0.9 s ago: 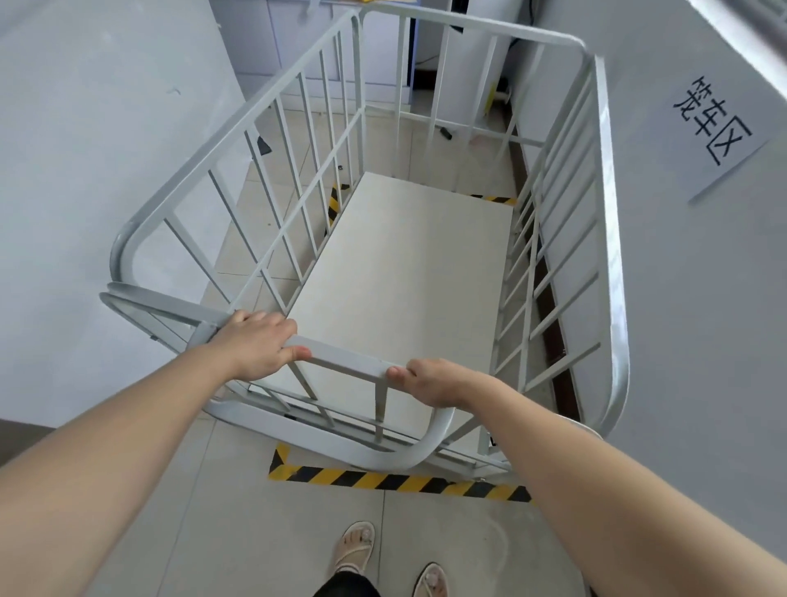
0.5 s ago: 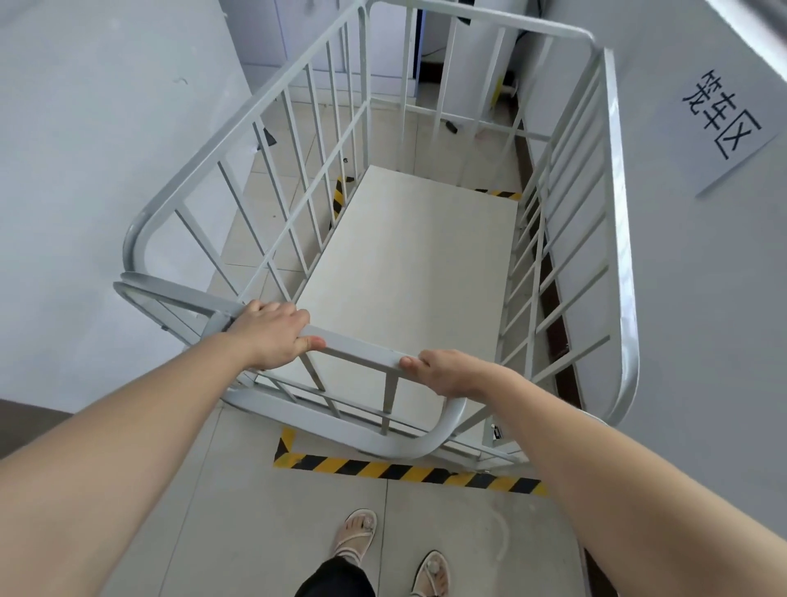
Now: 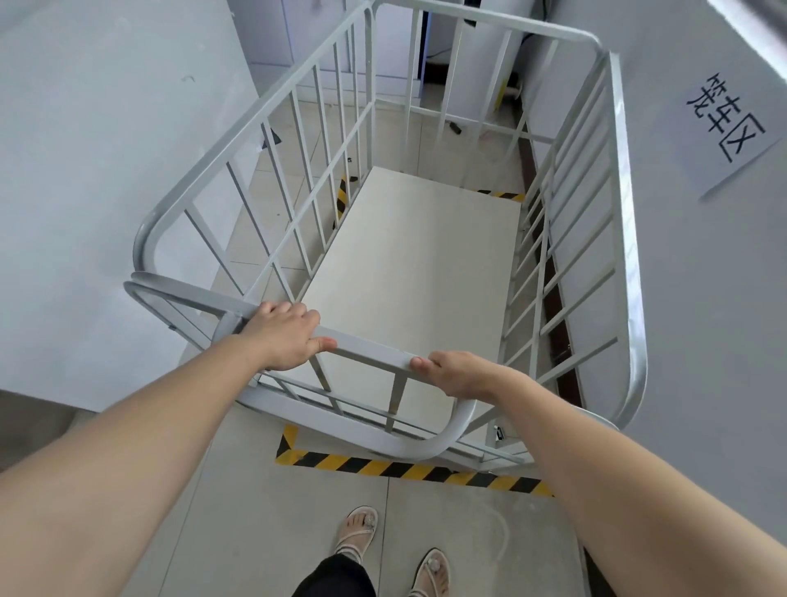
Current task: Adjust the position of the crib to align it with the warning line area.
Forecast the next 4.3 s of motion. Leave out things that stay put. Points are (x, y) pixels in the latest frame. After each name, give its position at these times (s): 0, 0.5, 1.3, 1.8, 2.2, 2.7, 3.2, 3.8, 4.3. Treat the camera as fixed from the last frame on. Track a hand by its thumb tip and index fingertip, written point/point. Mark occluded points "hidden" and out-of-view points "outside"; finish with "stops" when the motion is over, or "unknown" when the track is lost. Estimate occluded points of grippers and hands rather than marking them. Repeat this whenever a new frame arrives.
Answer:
white metal cage cart (crib): (411, 271) (407, 270) (395, 277) (378, 268) (396, 262) (474, 261) (519, 257) (534, 260) (527, 264)
left hand: (335, 339)/(311, 322) (336, 339)/(311, 325) (324, 374)/(296, 381) (318, 409)/(266, 412) (343, 407)/(291, 418) (456, 405)/(400, 420) (529, 418)/(467, 433) (530, 415)/(473, 437) (523, 416)/(471, 440)
right hand: (410, 358)/(430, 380) (410, 357)/(431, 379) (370, 386)/(374, 370) (345, 419)/(387, 455) (367, 420)/(416, 456) (485, 408)/(497, 417) (551, 417)/(559, 430) (550, 423)/(571, 441) (548, 422)/(564, 429)

